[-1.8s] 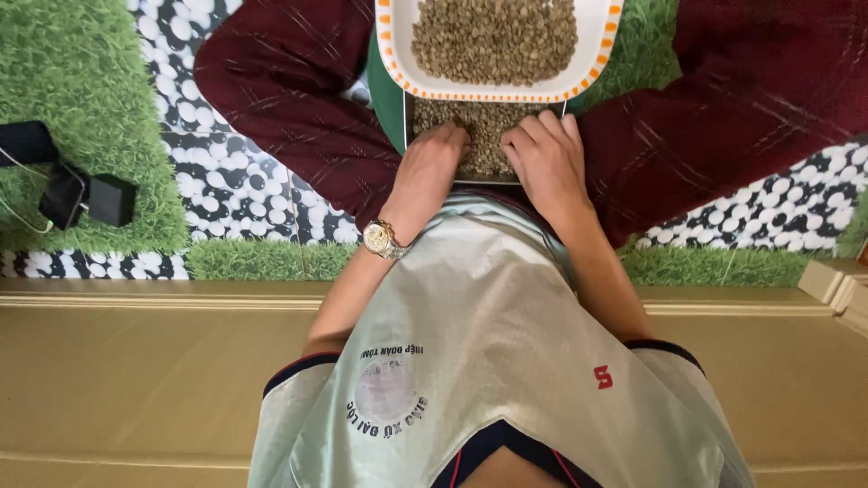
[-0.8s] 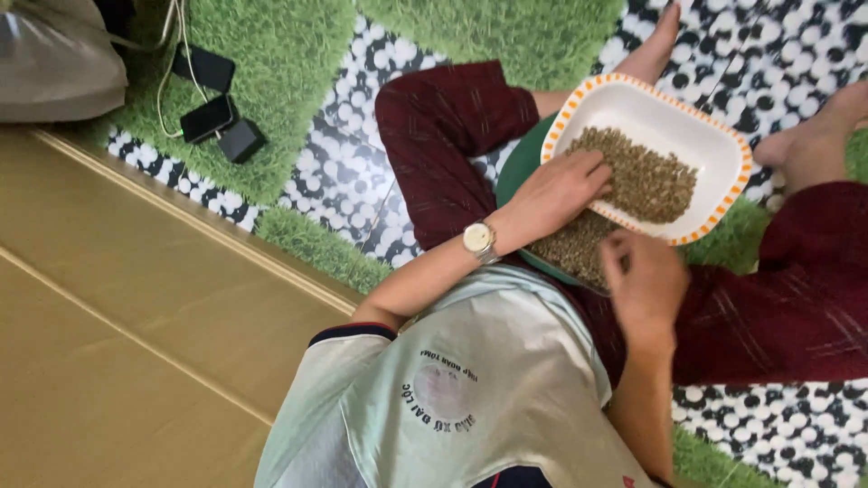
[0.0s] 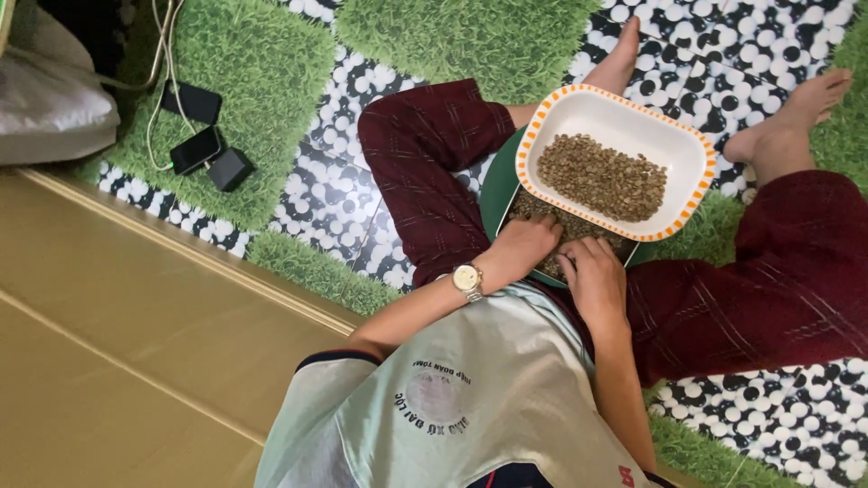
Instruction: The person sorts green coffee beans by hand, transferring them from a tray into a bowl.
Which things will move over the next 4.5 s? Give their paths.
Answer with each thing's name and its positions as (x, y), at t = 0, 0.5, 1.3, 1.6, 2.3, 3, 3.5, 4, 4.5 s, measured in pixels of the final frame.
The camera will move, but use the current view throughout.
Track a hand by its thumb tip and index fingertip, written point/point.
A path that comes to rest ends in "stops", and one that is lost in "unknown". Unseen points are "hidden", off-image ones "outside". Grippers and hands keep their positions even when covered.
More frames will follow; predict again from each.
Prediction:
left hand: (545, 240)/(552, 231) (549, 244)/(557, 237) (567, 168)/(571, 147) (542, 241)/(536, 227) (539, 243)/(539, 236) (564, 213)/(564, 208) (558, 227)/(555, 214) (533, 235)/(537, 231) (549, 236)/(552, 237)
right hand: (559, 259)/(565, 254) (589, 250)/(589, 243) (571, 258)/(581, 239) (567, 256)/(574, 247) (569, 255)/(575, 240) (571, 250)/(576, 244) (575, 245)/(580, 246) (602, 253)/(610, 246) (583, 260)/(597, 243)

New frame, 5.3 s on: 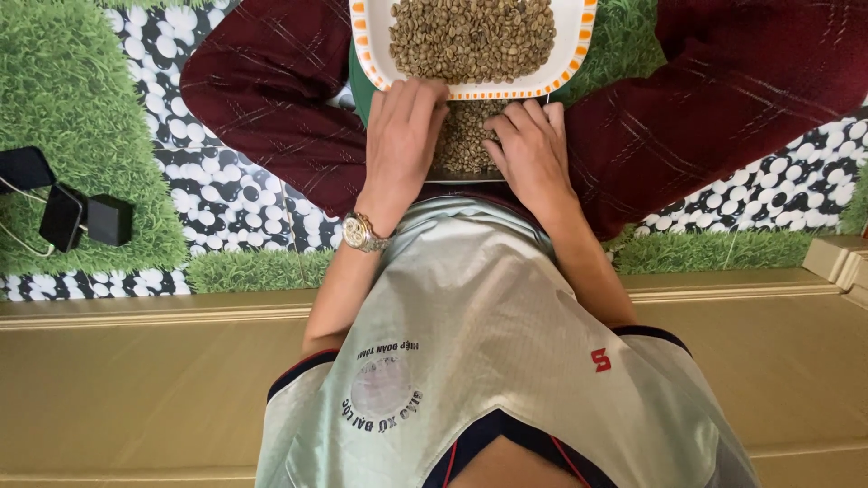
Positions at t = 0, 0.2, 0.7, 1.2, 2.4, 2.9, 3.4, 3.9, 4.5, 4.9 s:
left hand: (442, 108)/(446, 90) (437, 82)/(436, 61) (446, 150)/(445, 131) (441, 142)/(444, 136) (442, 20)/(435, 12) (408, 25)/outside (449, 146)/(439, 132) (459, 120)/(447, 99) (455, 125)/(454, 113) (457, 63)/(447, 58)
right hand: (487, 142)/(488, 125) (488, 141)/(489, 127) (488, 142)/(491, 134) (533, 101)/(547, 101) outside outside outside (484, 4)/outside (484, 3)/outside (458, 40)/(470, 33)

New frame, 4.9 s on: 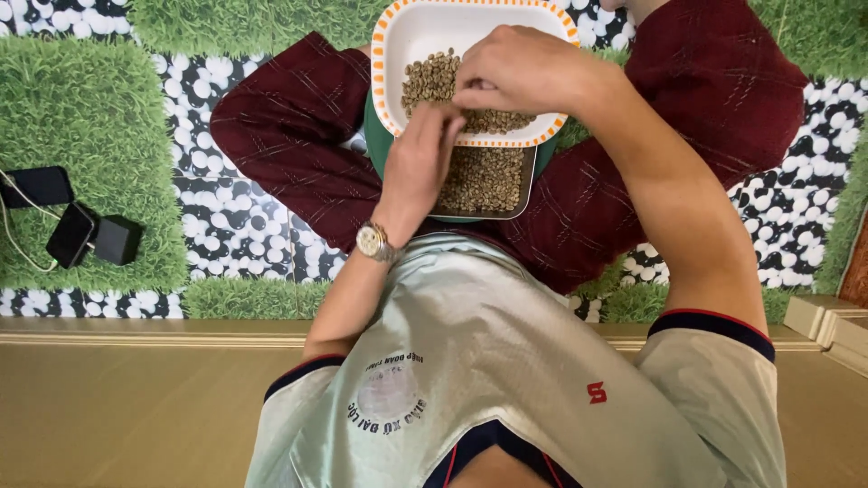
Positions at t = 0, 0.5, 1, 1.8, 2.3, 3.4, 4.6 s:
green coffee bean: hidden hidden hidden hidden (460, 145) (462, 78) (458, 77)
left hand: (462, 120)/(454, 116) (462, 107)/(447, 101) (477, 194)/(489, 157) (479, 195)/(482, 181) (463, 152)/(474, 137) (442, 95)/(460, 65) (437, 91)/(451, 54)
right hand: (463, 103)/(473, 98) (470, 104)/(466, 95) (486, 65)/(501, 49) (484, 79)/(492, 52) (460, 91)/(466, 82) (473, 88)/(473, 72) (465, 88)/(479, 69)

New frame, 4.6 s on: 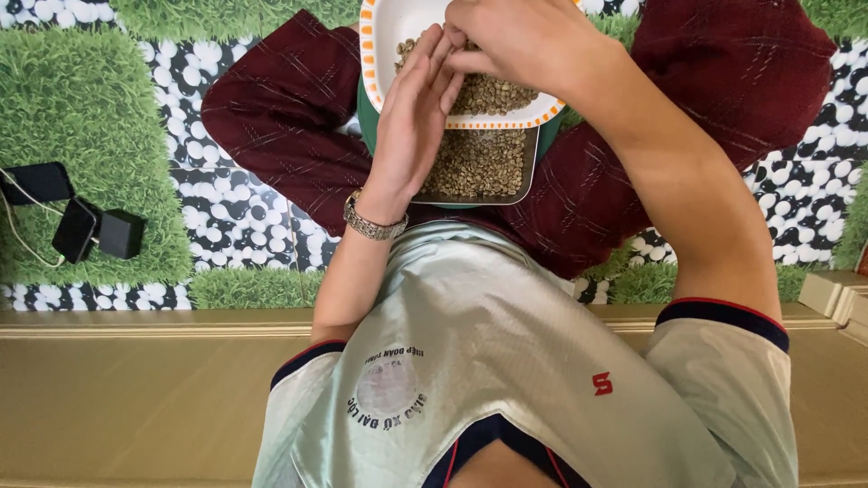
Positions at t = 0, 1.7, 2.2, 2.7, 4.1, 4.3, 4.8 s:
left hand: (425, 66)/(440, 24) (461, 162)/(450, 155) (455, 160)/(451, 158) (445, 170)/(441, 165) (415, 53)/(402, 45) (417, 57)/(401, 48) (421, 57)/(412, 34)

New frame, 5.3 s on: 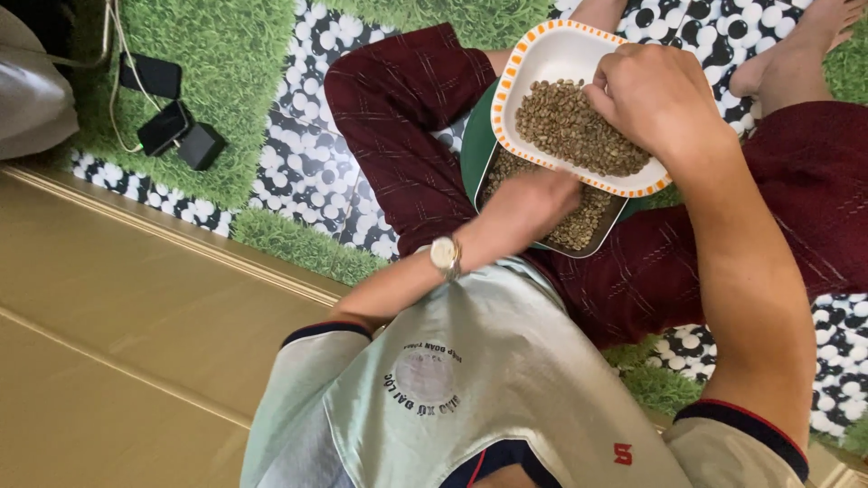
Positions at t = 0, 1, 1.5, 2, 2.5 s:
green coffee bean: hidden hidden (569, 164) (574, 126) (580, 115)
left hand: (570, 195)/(565, 185) (545, 219)/(565, 205) (568, 168)/(577, 164) (572, 130)/(579, 139) (579, 123)/(597, 114)
right hand: (600, 87)/(618, 82) (594, 97)/(617, 94) (583, 114)/(587, 105) (586, 137)/(581, 121) (596, 117)/(594, 116)

